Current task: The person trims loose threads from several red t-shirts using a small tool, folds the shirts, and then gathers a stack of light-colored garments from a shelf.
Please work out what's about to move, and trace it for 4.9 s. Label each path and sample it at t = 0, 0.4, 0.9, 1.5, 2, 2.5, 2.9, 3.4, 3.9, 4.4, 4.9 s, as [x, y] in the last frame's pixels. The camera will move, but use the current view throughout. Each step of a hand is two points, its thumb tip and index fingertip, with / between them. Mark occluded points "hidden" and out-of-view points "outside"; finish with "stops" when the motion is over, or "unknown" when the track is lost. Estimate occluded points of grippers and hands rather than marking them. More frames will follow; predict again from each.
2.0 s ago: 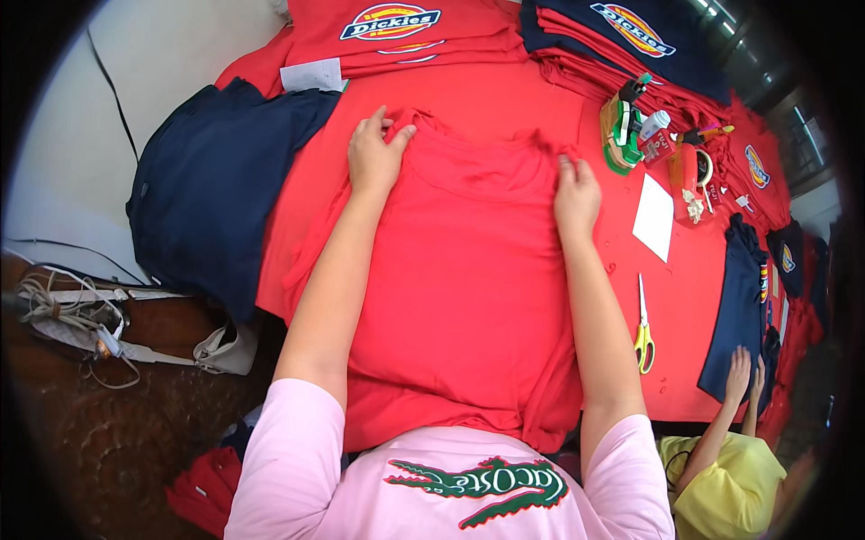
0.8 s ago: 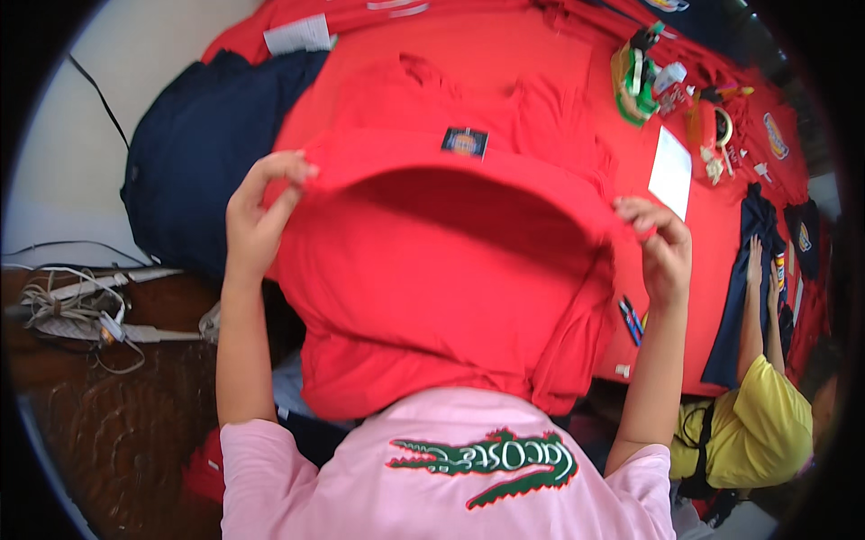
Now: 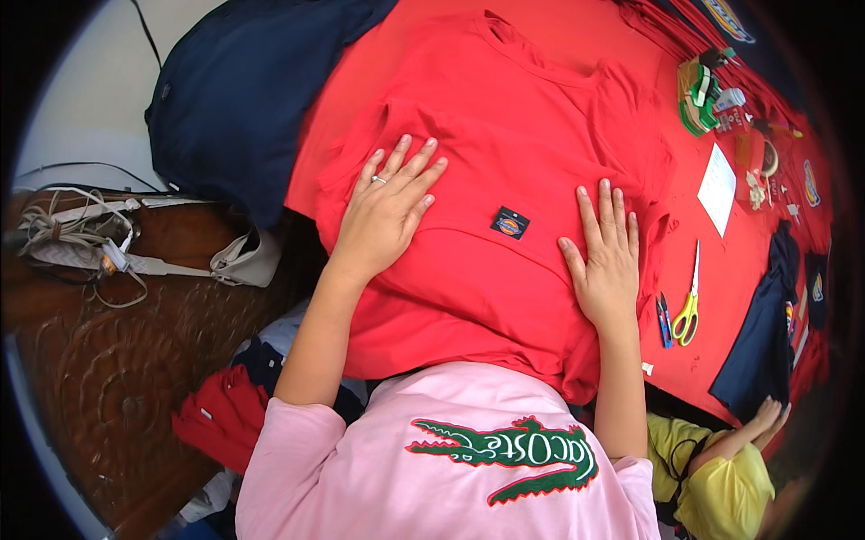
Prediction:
red t-shirt: [520, 97] [520, 97] [520, 97] [531, 115] [539, 92] [497, 206] [496, 205] [499, 215] stops
red t-shirt: hidden hidden hidden hidden hidden [519, 100] [519, 100] [519, 100] [523, 117] [533, 122] [533, 118]
left hand: [430, 194]/[445, 168] [421, 197]/[426, 192] [293, 162]/[337, 156] [453, 38]/[461, 25] outside [354, 283]/[370, 265] [335, 248]/[343, 232] [325, 203]/[331, 191] [435, 36]/[409, 23] [430, 34]/[418, 33] [420, 28]/[414, 22]
right hand: [567, 238]/[586, 189] [566, 235]/[586, 187] [610, 209]/[613, 189] [641, 73]/[651, 79] [711, 98]/[709, 92] [621, 338]/[622, 312] [622, 320]/[628, 300] [669, 271]/[658, 272] [612, 100]/[619, 102] [650, 84]/[653, 93] [649, 119]/[651, 101]

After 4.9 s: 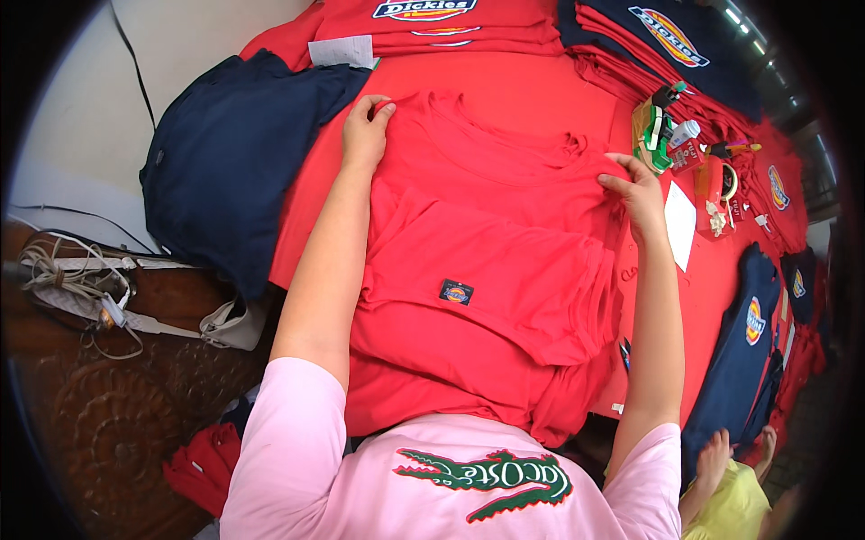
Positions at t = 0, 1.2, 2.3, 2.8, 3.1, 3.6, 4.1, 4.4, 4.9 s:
red t-shirt: [493, 189] [466, 249] [470, 244] [441, 249] [444, 247] [445, 243] [458, 245] stops
small blue thread snips: [624, 354] hidden [650, 314] [371, 314] [366, 303] [506, 251] [555, 308] [380, 302] [399, 297]
left hand: [390, 106]/[385, 100] [329, 241]/[351, 232] [324, 284]/[330, 281] [331, 304]/[332, 303] [339, 306]/[341, 306] [179, 447]/[212, 462] [358, 299]/[357, 283] stops
right hand: [601, 175]/[604, 156] [599, 314]/[607, 286] [655, 320]/[652, 311] [383, 326]/[389, 305] [379, 313]/[386, 296] [508, 261]/[515, 240] [549, 313]/[554, 294] [383, 321]/[390, 303] [405, 304]/[406, 297]

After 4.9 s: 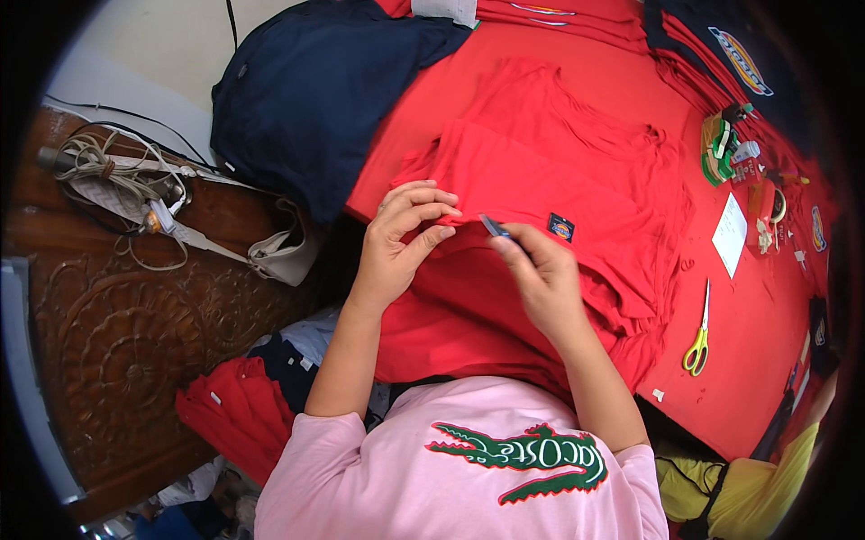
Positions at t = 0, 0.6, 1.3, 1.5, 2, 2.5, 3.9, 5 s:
red t-shirt: [551, 200] [569, 213] [569, 213] [569, 213] [569, 213] hidden hidden hidden
red t-shirt: [574, 128] [574, 128] [585, 166] [585, 166] [596, 121] [553, 231] [559, 229] [541, 224]
small blue thread snips: [499, 232] [699, 279] [701, 289] [701, 289] [701, 289] [701, 289] [694, 273] [462, 279]
left hand: [451, 233]/[454, 215] [459, 160]/[457, 154] [514, 63]/[506, 61] [505, 48]/[501, 47] [503, 56]/[485, 4] [399, 246]/[406, 233] [449, 263]/[438, 258] [438, 277]/[440, 272]
right hand: [499, 242]/[496, 238] [693, 283]/[705, 281] [699, 152]/[693, 149] [708, 159]/[703, 152] [718, 190]/[713, 177] [655, 347]/[645, 341] [692, 281]/[700, 274] [466, 289]/[486, 283]

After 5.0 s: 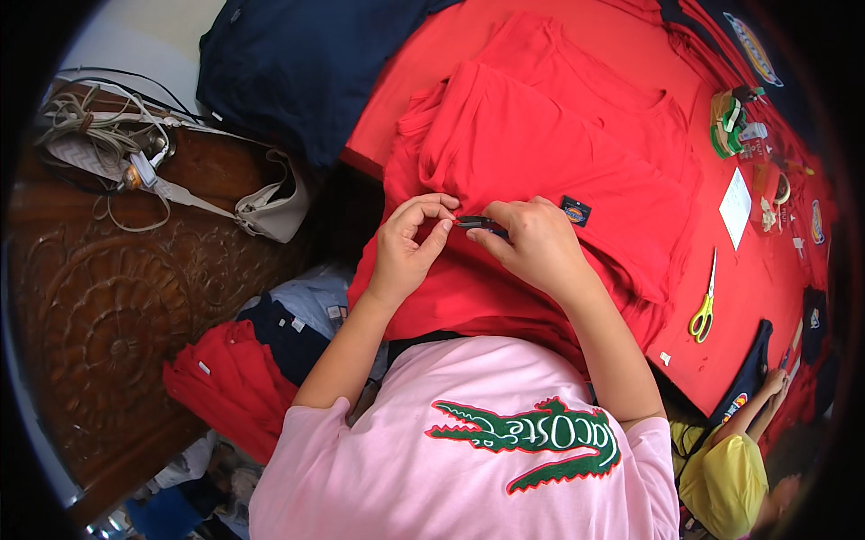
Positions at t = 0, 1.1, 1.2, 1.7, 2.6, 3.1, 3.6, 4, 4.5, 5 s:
red t-shirt: [584, 92] [584, 92] [584, 92] [584, 92] [579, 111] [585, 114] [590, 103] [567, 173] [549, 189] [573, 170]
small blue thread snips: [476, 223] [472, 218] [471, 218] [647, 224] [708, 263] stops
left hand: [447, 223]/[448, 218] [442, 223]/[445, 218] [441, 223]/[444, 219] [275, 297]/[284, 289] [525, 25]/[501, 10] outside outside [401, 155]/[411, 145] [402, 194]/[407, 194] [447, 103]/[446, 103]
right hand: [478, 236]/[498, 230] [466, 231]/[488, 222] [466, 231]/[487, 222] [646, 196]/[628, 188] [666, 105]/[676, 112] [708, 116]/[704, 119] [709, 114]/[707, 113] [672, 297]/[674, 294] [647, 306]/[647, 306] [709, 246]/[703, 236]

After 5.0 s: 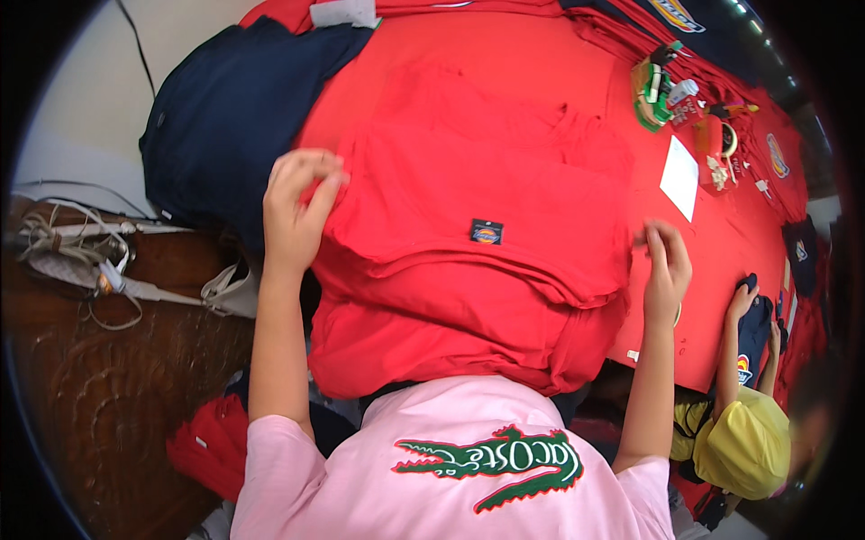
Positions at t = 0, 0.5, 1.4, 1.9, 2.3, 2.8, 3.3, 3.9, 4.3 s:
red t-shirt: [493, 124] [495, 141] [485, 119] [467, 252] [470, 248] [469, 241] [470, 229] [450, 189] [418, 180]
small blue thread snips: [659, 247] [659, 247] [659, 247] [659, 247] [659, 247] [659, 247] [659, 247] [531, 189] [387, 242]
left hand: [340, 176]/[341, 175] [406, 63]/[394, 64] [349, 43]/[346, 45] [327, 291]/[324, 287] [325, 290]/[322, 288] [311, 293]/[307, 291] [316, 263]/[317, 256] [321, 249]/[322, 247] [322, 254]/[323, 253]
right hand: [651, 232]/[643, 223] [587, 106]/[597, 111] [611, 107]/[614, 106] [592, 332]/[584, 317] [599, 324]/[590, 310] [602, 320]/[594, 307] [649, 275]/[656, 258] [531, 201]/[531, 177] [397, 259]/[398, 226]

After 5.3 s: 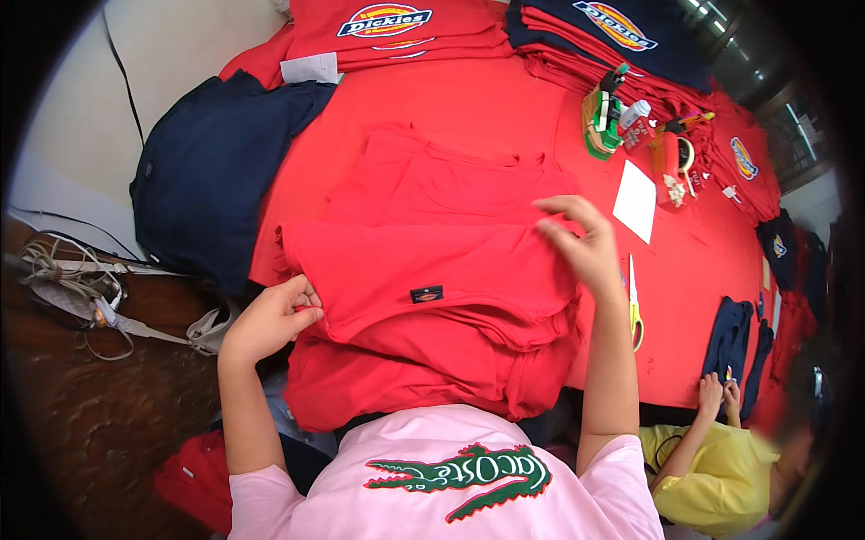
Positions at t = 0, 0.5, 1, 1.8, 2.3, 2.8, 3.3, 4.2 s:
red t-shirt: [453, 192] [453, 192] [471, 202] [465, 207] [444, 245] [450, 229] stops
red t-shirt: hidden hidden hidden hidden [446, 199] [446, 199] [446, 199] [465, 176]
small blue thread snips: [560, 270] [614, 264] stops
left hand: [321, 312]/[313, 308] [393, 134]/[376, 120] [385, 142]/[375, 136] [370, 121]/[348, 107] [299, 300]/[297, 290] [279, 263]/[288, 263] [389, 262]/[374, 213] [375, 116]/[366, 111]
right hand: [544, 232]/[544, 220] [495, 318]/[492, 314] [567, 192]/[577, 181] [608, 183]/[600, 185] [569, 349]/[562, 349] [551, 235]/[570, 206] [499, 300]/[515, 258] [584, 171]/[585, 172]

